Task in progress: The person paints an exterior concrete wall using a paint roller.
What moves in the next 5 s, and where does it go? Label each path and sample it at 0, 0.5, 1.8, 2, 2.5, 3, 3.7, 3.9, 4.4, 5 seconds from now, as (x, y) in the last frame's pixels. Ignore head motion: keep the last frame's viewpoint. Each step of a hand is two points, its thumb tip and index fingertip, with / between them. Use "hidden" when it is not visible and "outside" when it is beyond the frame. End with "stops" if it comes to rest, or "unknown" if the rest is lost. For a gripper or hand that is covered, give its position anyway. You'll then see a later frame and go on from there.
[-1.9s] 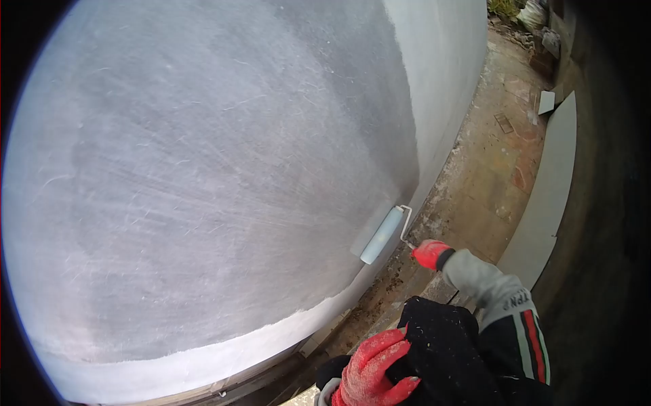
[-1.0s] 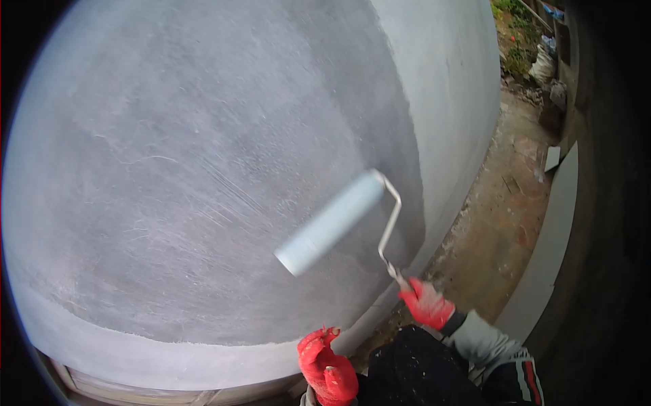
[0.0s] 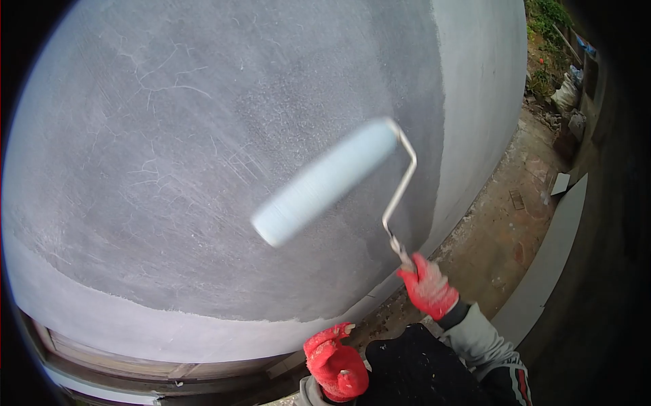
paint roller with light blue sleeve: (325, 181) (344, 245) (258, 253) (331, 282) (243, 231) (288, 223) (377, 272) (384, 277) (389, 275) (364, 143)
left hand: (348, 373)/(325, 340) (337, 388)/(315, 361) outside/(262, 396) outside/(253, 400) outside/(251, 399) (264, 405)/(255, 386) outside/(283, 392) (284, 399)/(290, 374) (294, 364)/(290, 338) (327, 358)/(308, 332)
right hand: (401, 271)/(412, 268) (397, 306)/(406, 303) (330, 312)/(341, 303) (382, 334)/(393, 327) (329, 307)/(339, 295) (346, 307)/(349, 303) (415, 303)/(421, 308) (408, 298)/(413, 296) (408, 291)/(412, 291) (462, 238)/(459, 248)

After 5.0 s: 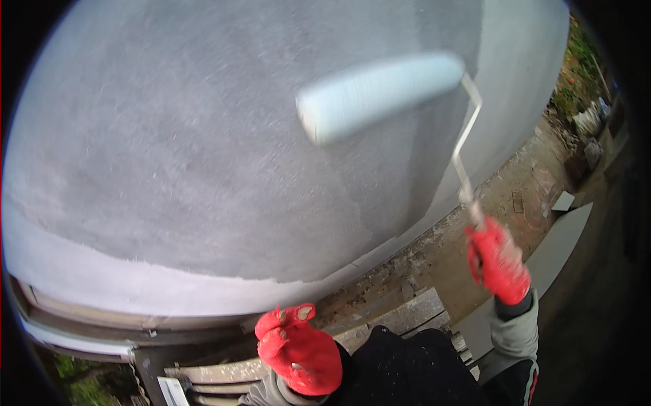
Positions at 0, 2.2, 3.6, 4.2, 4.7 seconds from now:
paint roller with light blue sleeve: (381, 92) (293, 163) hidden hidden hidden
left hand: (292, 353)/(274, 316) (225, 356)/(208, 324) unknown
right hand: (476, 230)/(470, 240) (409, 302)/(419, 306) unknown

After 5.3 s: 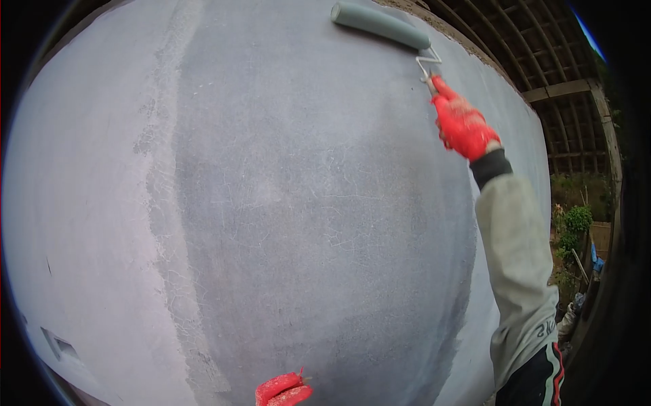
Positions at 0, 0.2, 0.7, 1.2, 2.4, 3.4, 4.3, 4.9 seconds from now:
paint roller with light blue sleeve: (381, 24) (386, 4) (395, 58) (396, 77) (275, 123) (295, 279) (310, 381) (307, 379)
left hand: outside/(306, 388) outside/(303, 390) outside/(301, 391) outside/(271, 392) outside outside outside outside
right hand: (436, 93)/(430, 92) (409, 35)/(416, 54) (452, 154)/(449, 132) (465, 172)/(461, 143) (344, 289)/(349, 239) outside/(326, 397) outside outside

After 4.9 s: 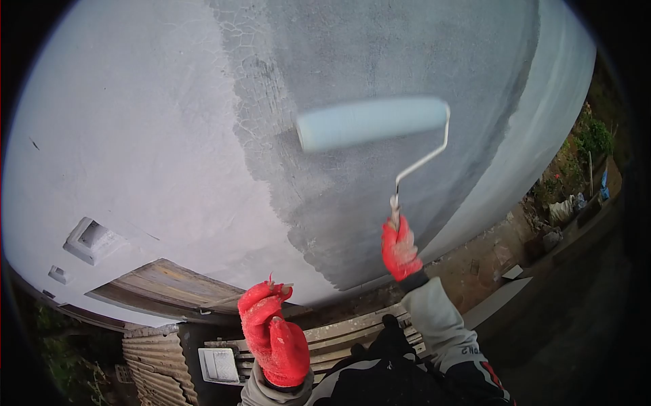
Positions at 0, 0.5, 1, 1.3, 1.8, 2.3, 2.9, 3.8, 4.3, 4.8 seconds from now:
paint roller with light blue sleeve: (372, 122) (364, 76) (352, 168) outside (322, 135) outside outside outside (273, 94) (243, 20)
left hand: (276, 322)/(273, 299) (282, 323)/(280, 302) (271, 327)/(274, 313) (281, 328)/(277, 314) (304, 308)/(306, 293) (294, 306)/(287, 284) (305, 228)/(294, 196) (281, 23)/(297, 56) (335, 193)/(343, 212) (308, 187)/(299, 170)
right hand: (385, 228)/(387, 228) (382, 224)/(386, 222) (377, 259)/(385, 258) (356, 107)/(361, 112) (355, 252)/(366, 250) (320, 166)/(331, 159) (304, 152)/(328, 153) (319, 246)/(317, 212) (334, 281)/(339, 242) (337, 240)/(338, 180)

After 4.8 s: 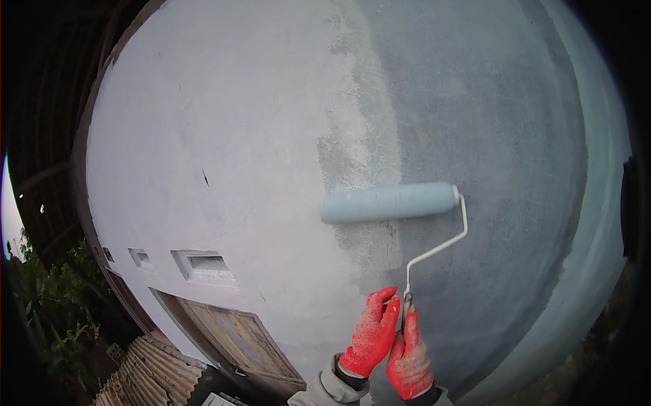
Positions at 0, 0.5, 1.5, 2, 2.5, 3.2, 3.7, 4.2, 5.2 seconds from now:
paint roller with light blue sleeve: (389, 202) (335, 96) (350, 156) outside (314, 44) (333, 58) outside outside outside
left hand: (398, 304)/(395, 294) (339, 325)/(341, 306) (277, 343)/(280, 330) (291, 329)/(290, 315) (300, 323)/(301, 307) (296, 322)/(299, 306) (300, 304)/(301, 288) (295, 285)/(293, 268) (263, 222)/(263, 210)
right hand: (402, 336)/(414, 304) (382, 246)/(393, 203) (376, 290)/(389, 255) (338, 29)/(345, 11) (388, 170)/(390, 125) (398, 176)/(401, 134) outside outside outside

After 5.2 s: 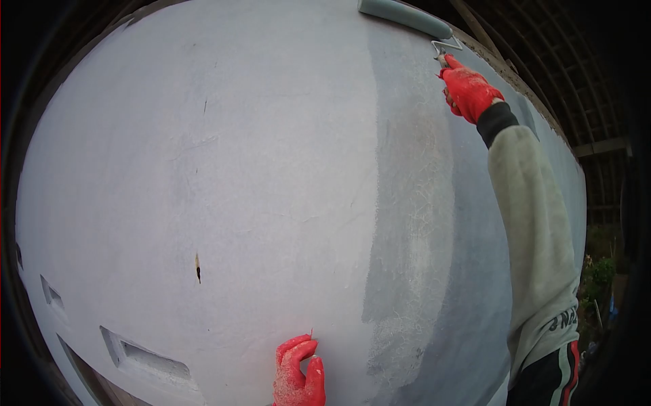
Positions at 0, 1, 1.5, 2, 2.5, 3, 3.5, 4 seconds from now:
paint roller with light blue sleeve: (406, 16) (429, 22) (425, 212) (401, 338) (409, 324) (416, 323) (409, 318) (412, 315)
left hand: (315, 360)/(314, 345) (319, 358)/(318, 339) (366, 405)/(368, 391) outside (427, 400)/outside (423, 398)/(422, 404) (424, 394)/(420, 400) (421, 392)/(418, 399)
right hand: (444, 67)/(441, 60) (424, 56)/(425, 50) (436, 349)/(453, 318) outside unknown

